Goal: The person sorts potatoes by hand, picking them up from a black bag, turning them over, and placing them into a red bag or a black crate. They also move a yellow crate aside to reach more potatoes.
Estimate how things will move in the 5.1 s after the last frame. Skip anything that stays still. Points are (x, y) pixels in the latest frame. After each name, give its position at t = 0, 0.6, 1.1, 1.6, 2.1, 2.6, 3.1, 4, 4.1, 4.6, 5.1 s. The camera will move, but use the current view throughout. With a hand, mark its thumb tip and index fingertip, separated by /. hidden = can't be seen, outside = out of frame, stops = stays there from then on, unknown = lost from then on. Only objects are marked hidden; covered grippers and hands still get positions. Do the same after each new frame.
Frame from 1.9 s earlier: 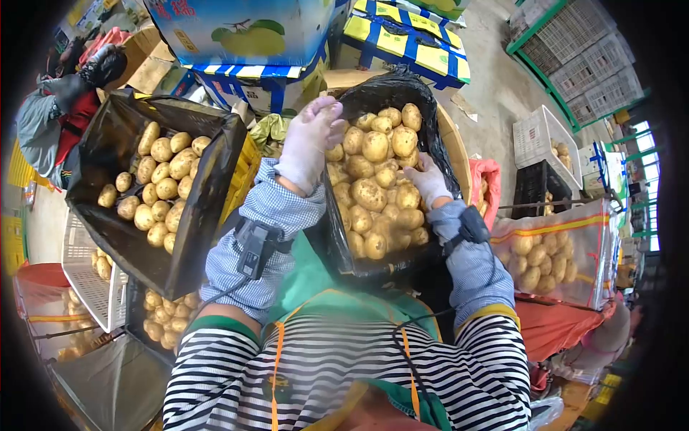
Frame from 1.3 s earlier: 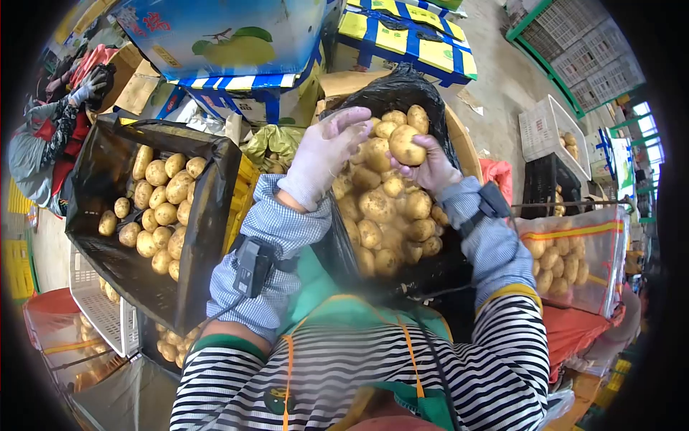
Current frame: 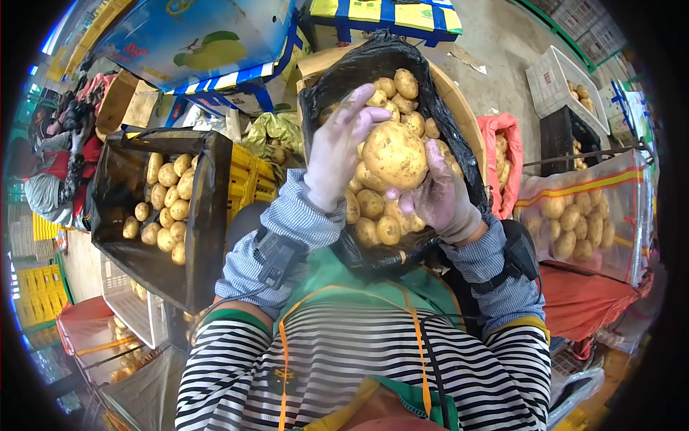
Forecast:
round yellow potato: (394, 155) (414, 169) (527, 157) hidden hidden hidden hidden hidden hidden hidden hidden
red plastic bag of potatoes: (501, 162) (501, 162) (501, 162) (515, 145) (517, 153) (510, 149) (504, 150) (509, 149) (511, 149) (513, 154) (505, 159)
left hand: (378, 125)/(376, 96) (426, 175)/(421, 127) (485, 124)/(473, 104) (496, 138)/(488, 121) (493, 132)/(487, 123) (494, 126)/(489, 117) (494, 119)/(489, 112) (495, 112)/(488, 105) (494, 113)/(487, 107) (476, 110)/(472, 88) (305, 115)/(301, 108)
right hand: (434, 144)/(389, 154) (441, 186)/(411, 162) (525, 150)/(525, 149) (510, 163)/(529, 159) (533, 175)/(530, 173) (494, 159)/(514, 142) (498, 147)/(518, 139) (503, 156)/(509, 145) (495, 185)/(501, 167) (508, 192)/(514, 179) (494, 143)/(510, 130)

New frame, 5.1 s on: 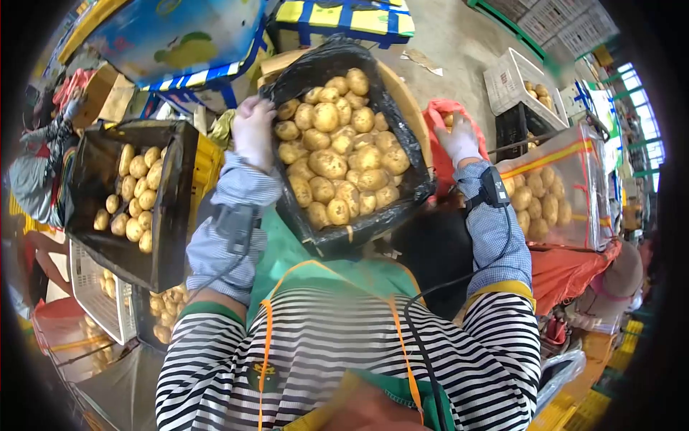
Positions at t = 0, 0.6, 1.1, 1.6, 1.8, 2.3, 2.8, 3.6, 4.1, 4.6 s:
long yellow potato: hidden hidden hidden hidden (294, 140) (315, 161) (306, 166) (303, 161) (172, 130) hidden
left hand: (262, 104)/(259, 99) (295, 102)/(293, 94) (321, 160)/(323, 157) (271, 98)/(274, 95) (271, 97)/(273, 94) (311, 171)/(325, 132) (306, 190)/(318, 141) (287, 141)/(296, 153) (149, 140)/(171, 126) (212, 107)/(226, 105)
right hand: (435, 129)/(452, 118) (357, 175)/(367, 162) (313, 199)/(317, 191) (298, 150)/(305, 129) (292, 147)/(293, 129) (329, 160)/(318, 142) (313, 169)/(307, 140) (322, 148)/(308, 146) (322, 150)/(314, 155) (331, 219)/(333, 204)

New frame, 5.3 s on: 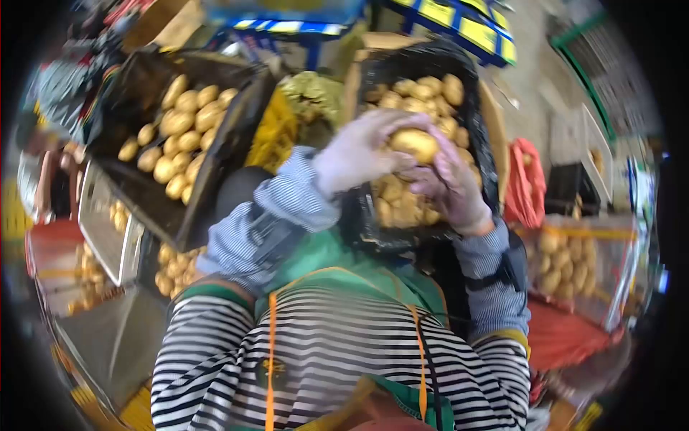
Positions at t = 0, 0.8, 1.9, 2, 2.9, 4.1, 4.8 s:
large dirt-patched potato: hidden hidden (411, 164) (416, 154) (435, 144) (445, 128) (564, 171)
left hand: (410, 163)/(421, 123) (415, 144)/(421, 95) (404, 124)/(397, 109) (420, 152)/(415, 129) (418, 144)/(437, 123) (432, 133)/(443, 94) (418, 92)/(423, 93)
right hand: (437, 154)/(421, 125) (430, 153)/(428, 126) (405, 181)/(417, 153) (409, 174)/(419, 139) (461, 138)/(456, 120) (464, 137)/(458, 115) (565, 189)/(569, 174)

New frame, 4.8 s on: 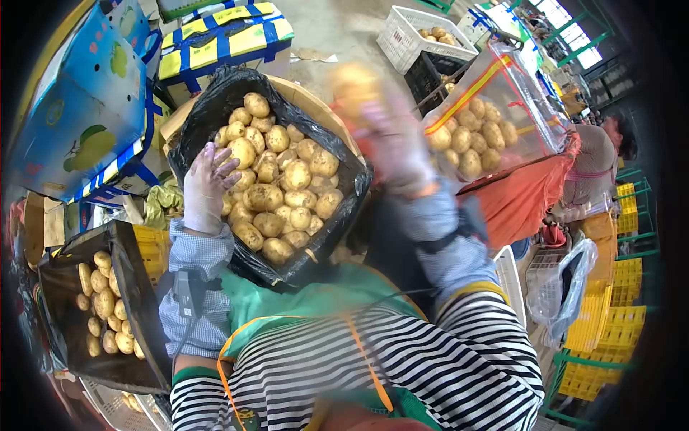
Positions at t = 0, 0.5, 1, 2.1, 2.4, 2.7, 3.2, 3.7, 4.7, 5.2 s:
large speckled potato: hidden hidden hidden (252, 173) (251, 177) (248, 174) (251, 176) (254, 183) (245, 165) (88, 257)
left hand: (205, 152)/(216, 143) (193, 161)/(198, 154) (205, 159)/(206, 155) (197, 193)/(196, 162) (222, 207)/(218, 154) (216, 211)/(211, 154) (213, 178)/(218, 156) (201, 174)/(220, 169) (216, 193)/(210, 168) (75, 291)/(77, 277)
right hand: (367, 106)/(368, 86) (435, 70)/(438, 55) (307, 176)/(288, 159) (250, 206)/(233, 151) (251, 192)/(228, 149) (241, 205)/(234, 144) (237, 214)/(235, 153) (241, 206)/(230, 162) (253, 167)/(235, 160) (260, 146)/(246, 161)

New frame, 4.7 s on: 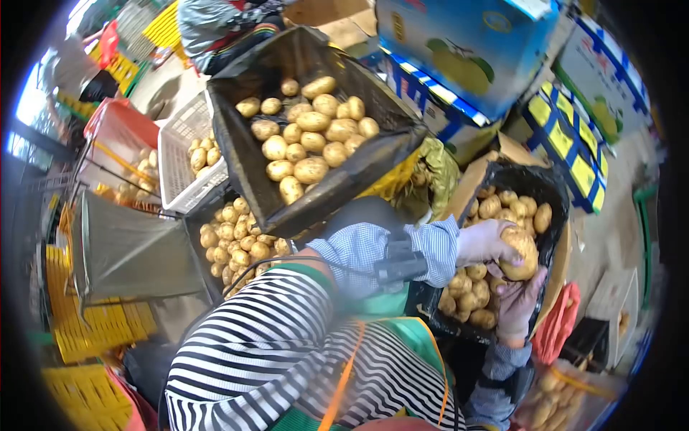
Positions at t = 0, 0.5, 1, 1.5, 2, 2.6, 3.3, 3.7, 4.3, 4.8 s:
large speckled potato: (518, 252) (351, 89) (330, 82) stops
large brown-spotted potato: hidden hidden hidden (488, 288) (522, 289) (526, 265) (526, 269) stops
left hand: (519, 260)/(524, 235) (331, 90)/(343, 88) (514, 186)/(517, 188) (522, 183)/(525, 186) (523, 296)/(535, 266) (508, 289)/(542, 228) (514, 282)/(541, 237) (515, 260)/(528, 242) (522, 254)/(530, 245) (514, 254)/(528, 249)
right hand: (533, 273)/(530, 251) (544, 268)/(522, 252) (546, 273)/(546, 267) (493, 271)/(510, 270) (522, 314)/(524, 273) (528, 285)/(526, 262) (536, 279)/(526, 259) (528, 281)/(541, 263) (518, 288)/(547, 269) (517, 288)/(542, 268)

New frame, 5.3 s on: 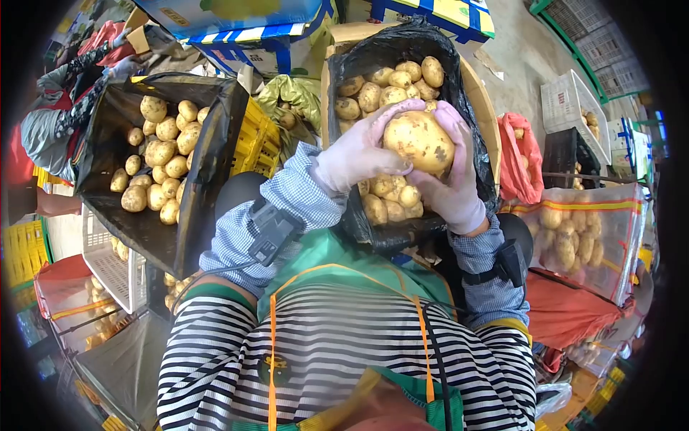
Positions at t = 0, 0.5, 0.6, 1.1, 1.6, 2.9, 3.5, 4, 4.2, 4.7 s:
smooth oblong potato: hidden hidden hidden hidden hidden (375, 177) (375, 193) (424, 150) (423, 150) (415, 148)
left hand: (408, 167)/(426, 105) (405, 169)/(422, 107) (405, 159)/(420, 104) (402, 161)/(420, 122) (408, 169)/(421, 123) (311, 63)/(321, 65) (356, 72)/(370, 74) (429, 138)/(434, 122) (424, 132)/(430, 121) (413, 157)/(419, 127)
right hand: (420, 167)/(445, 116) (427, 164)/(442, 113) (421, 168)/(439, 114) (400, 175)/(435, 116) (403, 172)/(431, 112) (375, 187)/(371, 156) (375, 203)/(368, 187) (416, 177)/(437, 124) (415, 172)/(436, 121) (445, 157)/(436, 141)

